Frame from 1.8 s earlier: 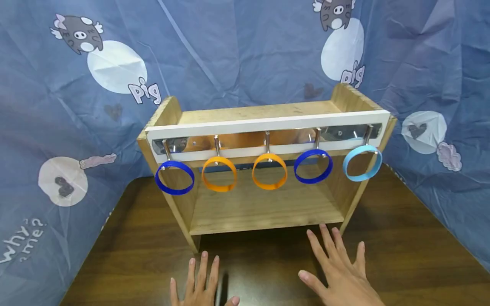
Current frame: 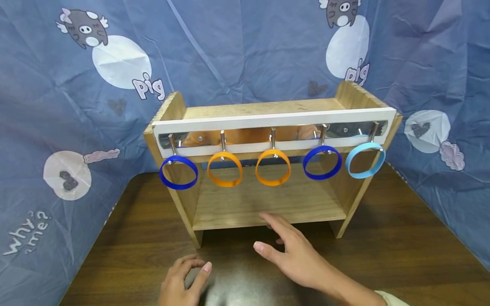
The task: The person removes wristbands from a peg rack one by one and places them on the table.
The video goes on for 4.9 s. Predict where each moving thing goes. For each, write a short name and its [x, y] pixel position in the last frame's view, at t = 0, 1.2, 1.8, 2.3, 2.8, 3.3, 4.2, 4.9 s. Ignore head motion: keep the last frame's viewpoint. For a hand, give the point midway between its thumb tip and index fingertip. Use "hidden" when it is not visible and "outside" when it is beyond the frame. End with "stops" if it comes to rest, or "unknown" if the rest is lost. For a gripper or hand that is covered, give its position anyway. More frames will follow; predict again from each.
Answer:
left hand: [209, 256] [189, 247] [182, 237] [180, 230] [186, 226] [186, 223] stops
right hand: [253, 223] [226, 225] [218, 216] [213, 210] [208, 205] [207, 203] [200, 199] [196, 195]

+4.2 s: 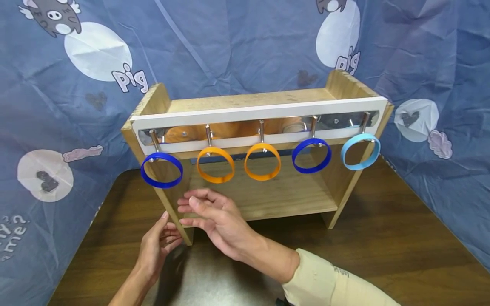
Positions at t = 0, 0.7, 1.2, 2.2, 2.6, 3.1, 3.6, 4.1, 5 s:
dark blue wristband: [162, 170] [162, 170] [162, 170] [163, 173] [162, 174] [158, 176] [150, 192] [166, 211] [213, 229]
right hand: [187, 196] [183, 193] [177, 190] [173, 183] [172, 185] [165, 182] [162, 190] [178, 207] [220, 222]

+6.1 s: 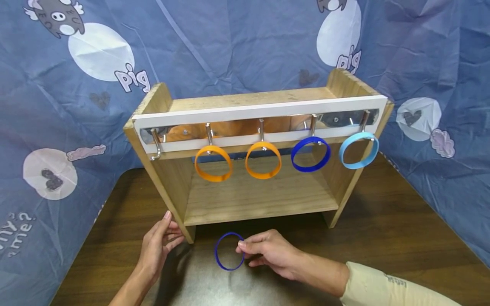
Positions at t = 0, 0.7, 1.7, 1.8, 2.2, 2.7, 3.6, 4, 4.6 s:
dark blue wristband: [230, 252] [239, 257] [243, 265] stops
right hand: [237, 243] [243, 248] [245, 256] [245, 257] [248, 256] [249, 249] [249, 228] [242, 220] [237, 203]

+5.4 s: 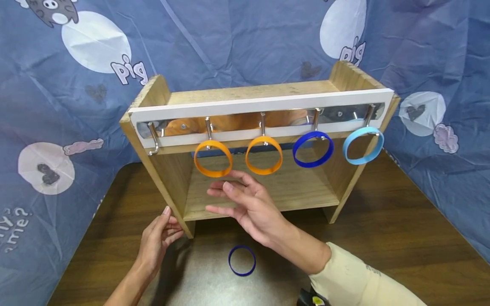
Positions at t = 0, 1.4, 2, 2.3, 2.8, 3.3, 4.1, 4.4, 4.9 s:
orange wristband: [213, 159] [209, 161] [201, 170] [202, 192] [223, 203] [230, 209] [249, 219] [252, 220] [259, 223]
right hand: [223, 178] [218, 172] [210, 179] [215, 196] [233, 207] [241, 211] [258, 219] [261, 219] [266, 221]

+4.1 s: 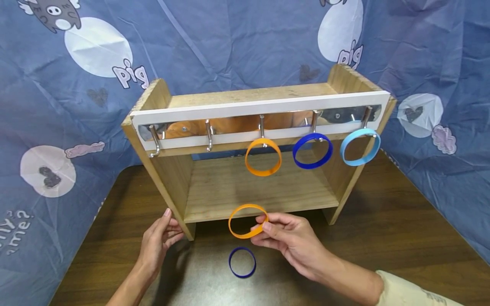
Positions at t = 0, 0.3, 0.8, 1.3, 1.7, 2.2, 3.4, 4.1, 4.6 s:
orange wristband: [249, 221] [252, 222] [259, 225] [263, 230] [265, 239] [268, 243] [275, 248] stops
right hand: [258, 221] [261, 221] [266, 222] [271, 227] [272, 235] [274, 237] [278, 243] stops

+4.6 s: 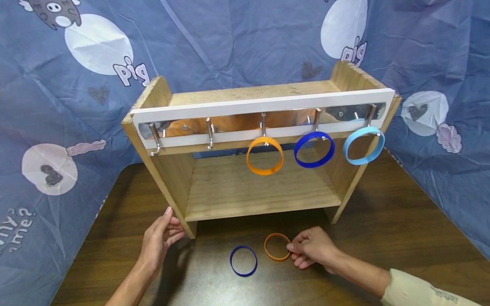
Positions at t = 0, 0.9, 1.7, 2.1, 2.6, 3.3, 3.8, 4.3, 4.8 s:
right hand: [283, 242] [281, 229] [280, 217] [280, 206] [274, 200] [273, 188] [270, 180] [265, 171] [266, 167]

